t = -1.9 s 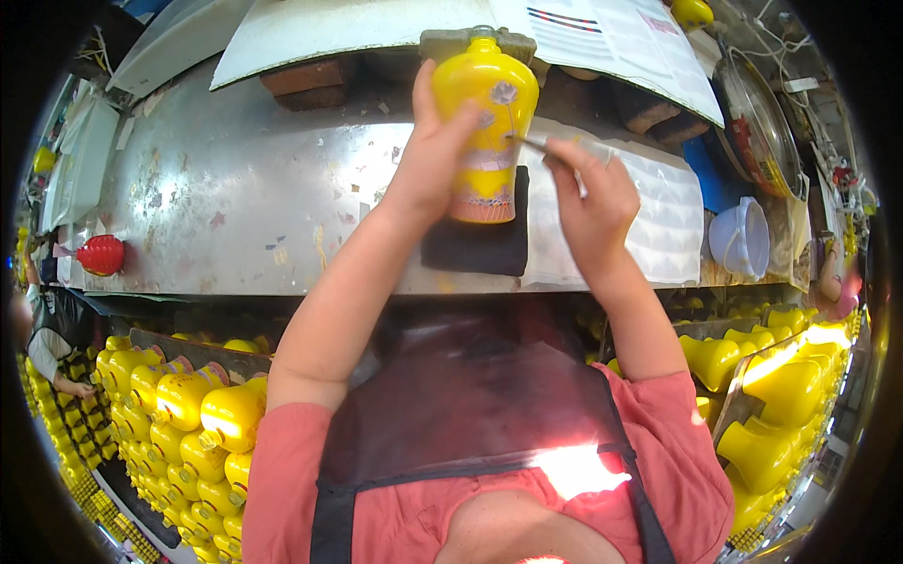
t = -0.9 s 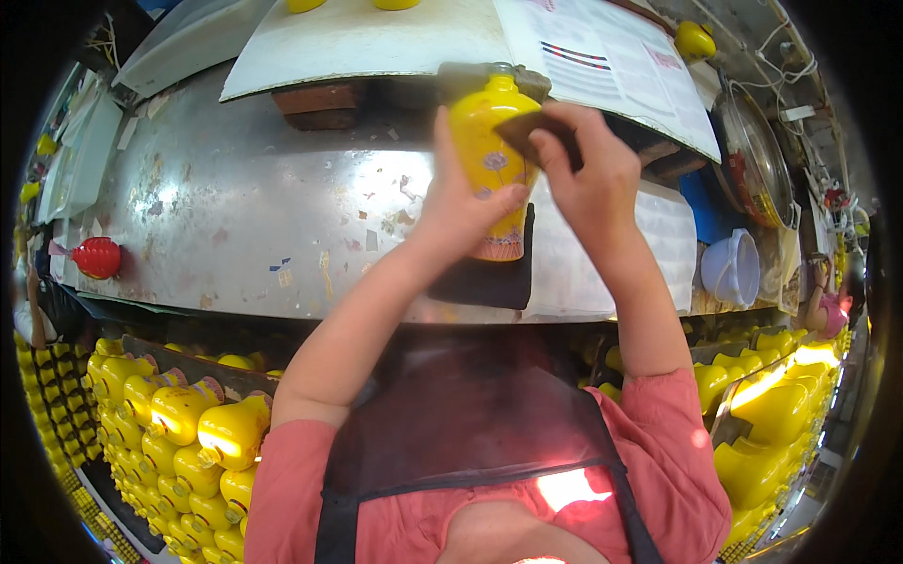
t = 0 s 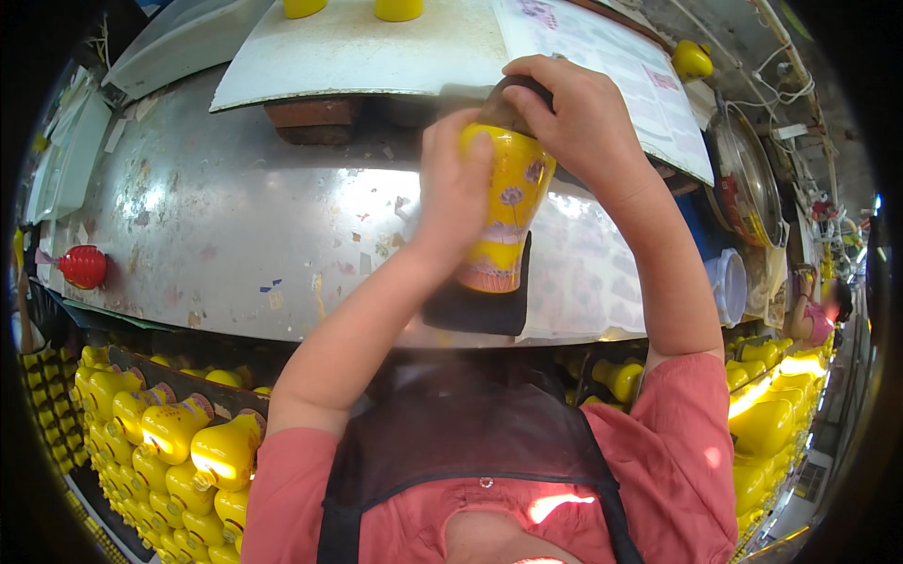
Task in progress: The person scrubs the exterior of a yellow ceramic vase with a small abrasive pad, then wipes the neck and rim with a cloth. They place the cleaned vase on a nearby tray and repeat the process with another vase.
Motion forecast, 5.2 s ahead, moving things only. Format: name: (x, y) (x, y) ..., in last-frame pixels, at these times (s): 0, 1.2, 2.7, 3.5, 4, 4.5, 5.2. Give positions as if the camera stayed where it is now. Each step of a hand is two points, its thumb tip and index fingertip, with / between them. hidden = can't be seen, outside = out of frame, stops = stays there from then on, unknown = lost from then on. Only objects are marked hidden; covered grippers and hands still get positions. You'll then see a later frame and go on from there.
yellow vase with floral decals: (501, 195) (498, 194) (502, 197) (501, 197) (500, 193) (483, 189) (487, 184)
flat brown scraper pad: (514, 106) (547, 143) (529, 117) (542, 124) (513, 238) (540, 188) (493, 247)
left hand: (484, 141)/(474, 116) (494, 117)/(485, 116) (509, 139)/(489, 119) (495, 139)/(489, 124) (499, 133)/(496, 120) (488, 215)/(428, 144) (494, 274)/(463, 182)
right hand: (519, 90)/(515, 71) (558, 134)/(567, 113) (533, 101)/(536, 91) (556, 110)/(558, 91) (518, 271)/(505, 251) (547, 187)/(563, 170) (514, 251)/(526, 247)

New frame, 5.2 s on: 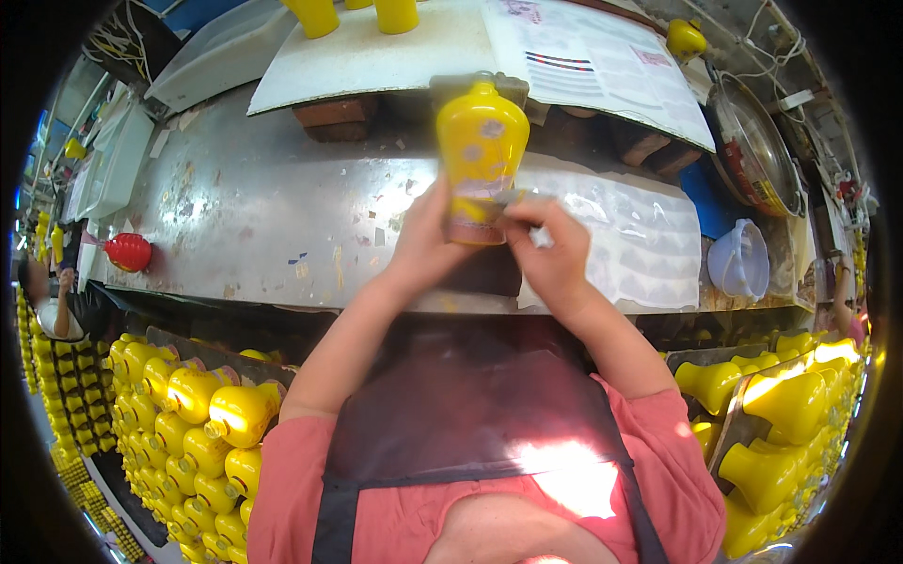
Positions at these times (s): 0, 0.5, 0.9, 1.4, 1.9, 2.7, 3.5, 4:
flat brown scraper pad: (485, 210) (531, 137) (483, 208) (573, 170) (584, 126) (583, 154) (582, 146) (607, 161)
thin dark decal strip: (560, 65) (560, 65) (560, 65) (560, 65) (560, 65) (565, 90) (565, 90) (552, 103)
left hand: (494, 241)/(460, 161) (503, 233)/(475, 162) (495, 229)/(449, 157) (483, 191)/(423, 124) (490, 140)/(457, 99) (486, 142)/(451, 97) (492, 150)/(498, 132) (493, 100)/(521, 104)
right hand: (507, 215)/(514, 208) (535, 130)/(538, 113) (503, 207)/(509, 195) (578, 130)/(563, 130) (583, 81)/(583, 71) (587, 101)/(575, 125) (582, 99)/(576, 114) (574, 101)/(574, 115)

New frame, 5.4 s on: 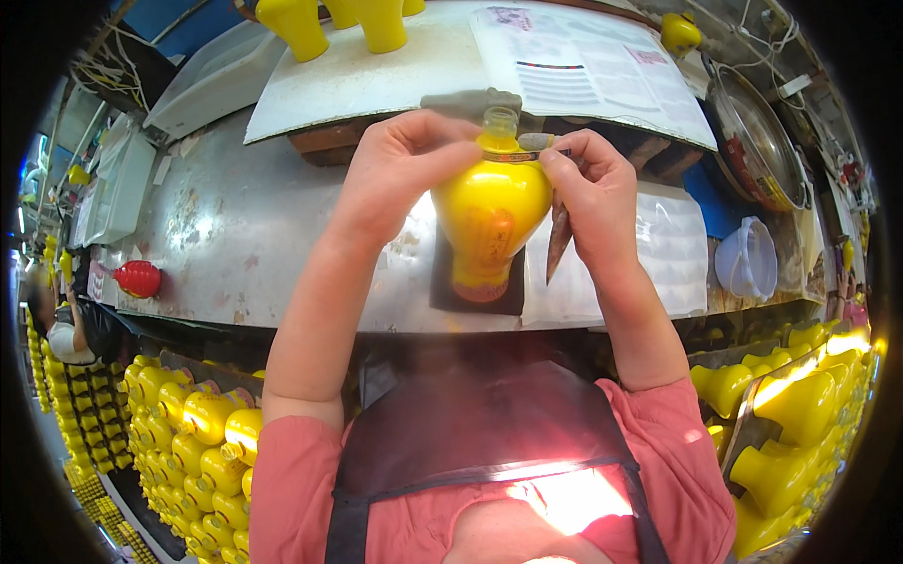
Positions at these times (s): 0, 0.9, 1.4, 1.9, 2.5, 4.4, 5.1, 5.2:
yellow vase with floral decals: (490, 207) (487, 215) (488, 226) (489, 224) (487, 227) (484, 238) (484, 227) (482, 227)
flat brown scraper pad: (559, 234) (561, 239) (563, 253) (570, 248) (578, 256) (573, 264) (569, 279) (561, 282)
thin dark decal strip: (508, 157) (499, 166) (497, 185) (500, 189) (493, 191) (482, 198) (499, 197) (497, 199)
left hand: (472, 150)/(467, 148) (468, 154)/(463, 152) (468, 176)/(463, 172) unknown
right hand: (543, 150)/(545, 154) (532, 151)/(528, 156) (528, 163)/(531, 164) (533, 165)/(525, 156) (514, 185)/(505, 168) (512, 191)/(511, 156) (526, 195)/(530, 182) (526, 194)/(530, 186)

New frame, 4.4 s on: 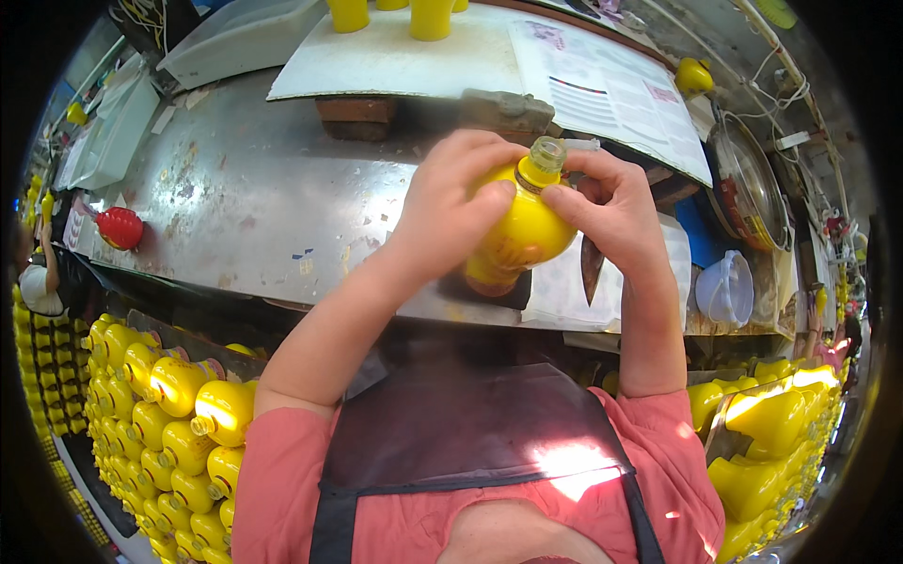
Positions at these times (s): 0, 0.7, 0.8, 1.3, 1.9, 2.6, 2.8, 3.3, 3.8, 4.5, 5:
yellow vase with floral decals: (514, 226) (519, 214) (519, 213) (518, 212) (521, 214) (515, 209) (516, 209) (516, 208) (520, 209) (514, 203) (505, 188)
flat brown scraper pad: (591, 261) (585, 274) (579, 276) (579, 262) (587, 272) (579, 237) (579, 240) (584, 244) (562, 268) (571, 280) (576, 211)
thin dark decal strip: (529, 185) (537, 184) (535, 184) (541, 179) (538, 193) (527, 178) (529, 179) (528, 178) (538, 174) (528, 165) (513, 144)
left hand: (497, 186)/(512, 159) (550, 158)/(542, 133) (541, 164)/(538, 138) (529, 178)/(525, 144) (530, 170)/(532, 150) (514, 178)/(534, 129) (516, 177)/(535, 131) (521, 178)/(537, 133) (528, 177)/(541, 133) (529, 145)/(526, 127) (504, 132)/(514, 101)
right hand: (548, 186)/(547, 157) (559, 192)/(562, 182) (561, 191)/(563, 185) (559, 175)/(556, 166) (572, 182)/(559, 161) (553, 167)/(555, 159) (555, 165)/(555, 158) (550, 173)/(549, 160) (547, 188)/(558, 177) (533, 221)/(543, 154) (534, 138)/(526, 138)

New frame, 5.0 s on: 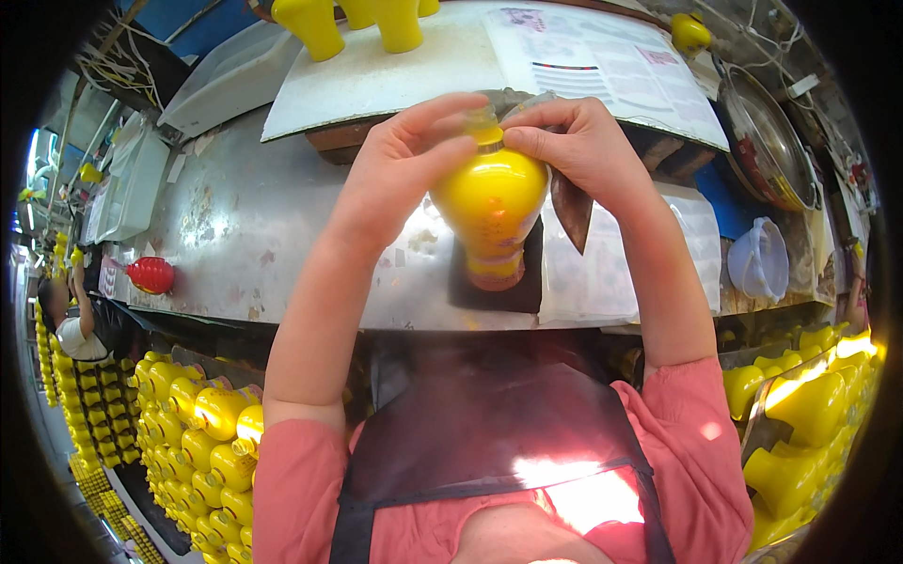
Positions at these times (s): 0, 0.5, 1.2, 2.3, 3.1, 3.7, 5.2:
flat brown scraper pad: (571, 207) (573, 207) (585, 239) (578, 213) (564, 219) stops
left hand: (473, 140)/(482, 102) (491, 145)/(485, 104) (497, 131)/(498, 116) (496, 147)/(485, 108) (483, 140)/(492, 99) (486, 142)/(493, 100) (487, 147)/(489, 108)
right hand: (510, 137)/(507, 138) (509, 137)/(508, 137) (534, 155)/(529, 150) (514, 140)/(514, 140) (516, 131)/(522, 129) stops

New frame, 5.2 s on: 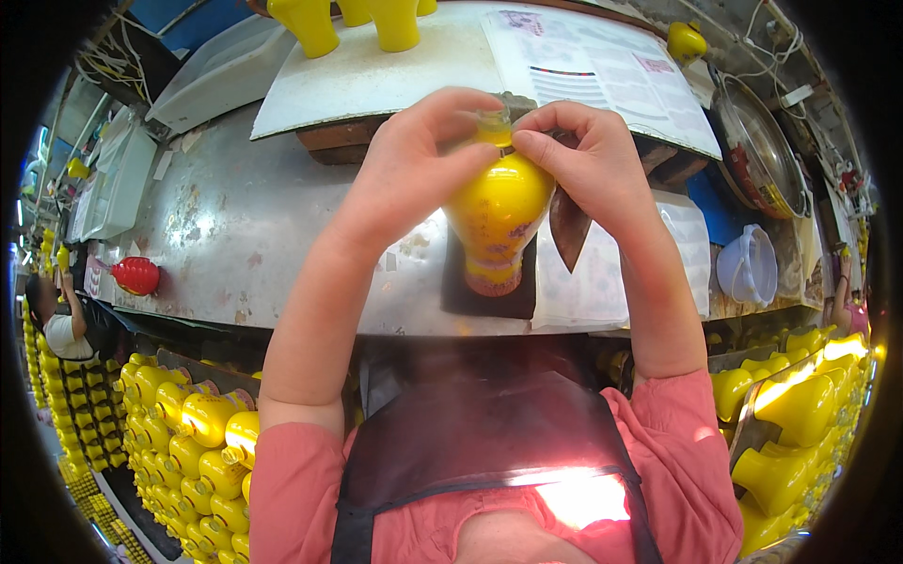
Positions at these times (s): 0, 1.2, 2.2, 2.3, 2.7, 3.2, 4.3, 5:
yellow vase with floral decals: (497, 203) (496, 206) (498, 209) (500, 210) (500, 208) (500, 211) (498, 226) (496, 247)
flat brown scraper pad: (569, 226) (564, 228) (574, 233) (579, 232) (576, 243) (573, 245) (556, 312) (560, 333)
thin dark decal strip: (505, 151) (501, 149) (496, 159) (498, 161) (503, 159) (503, 163) hidden (512, 213)
left hand: (487, 151)/(490, 112) (486, 149)/(495, 108) (481, 151)/(497, 111) (482, 153)/(499, 112) (475, 146)/(489, 105) (476, 146)/(488, 108) (513, 163)/(496, 148) (511, 196)/(504, 177)
right hand: (522, 140)/(520, 141) (523, 143)/(520, 141) (518, 153)/(529, 150) (524, 153)/(530, 153) (529, 154)/(526, 140) (527, 151)/(528, 128) (531, 236)/(519, 208) (530, 273)/(520, 254)

